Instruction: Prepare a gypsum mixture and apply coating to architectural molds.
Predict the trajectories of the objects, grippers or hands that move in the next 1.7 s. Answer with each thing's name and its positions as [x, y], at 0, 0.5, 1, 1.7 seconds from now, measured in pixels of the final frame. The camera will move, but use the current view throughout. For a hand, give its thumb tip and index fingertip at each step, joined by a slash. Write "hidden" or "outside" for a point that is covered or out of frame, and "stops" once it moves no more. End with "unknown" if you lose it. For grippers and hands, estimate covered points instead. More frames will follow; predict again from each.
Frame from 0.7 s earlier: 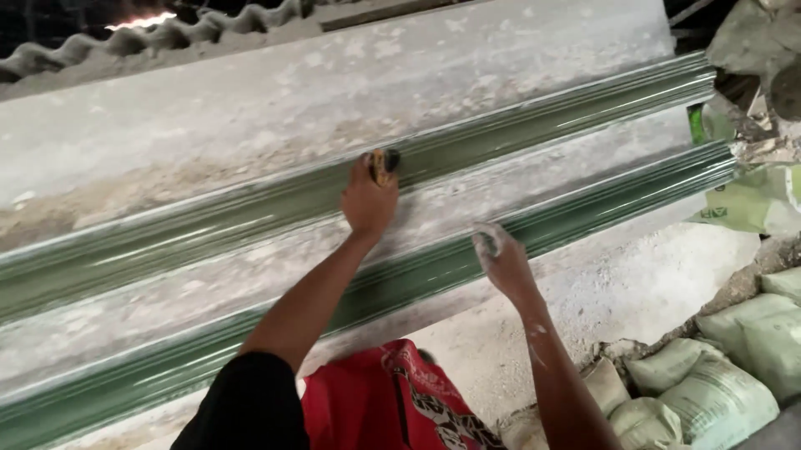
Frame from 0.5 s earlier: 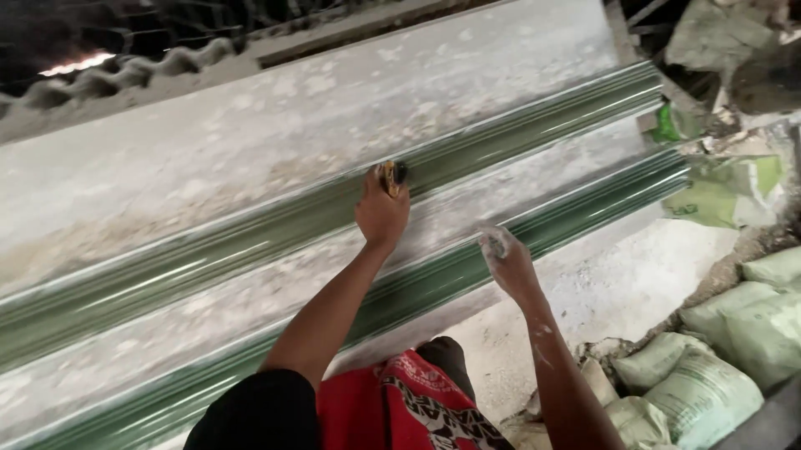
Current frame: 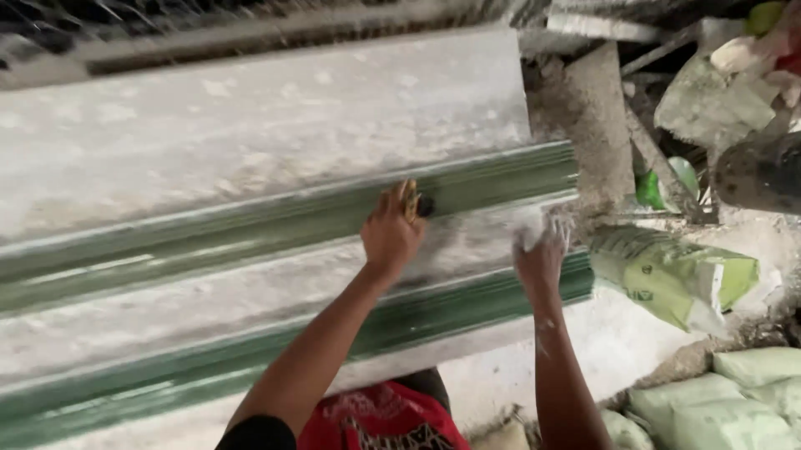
yellow paintbrush with black-tipped wooden handle: [412, 201] [592, 152] [335, 301] outside
left hand: [415, 212]/[410, 177] [592, 159]/[597, 130] [356, 301]/[352, 292] outside
right hand: [510, 231]/[527, 225] [517, 240]/[521, 234] [494, 236]/[515, 212] outside

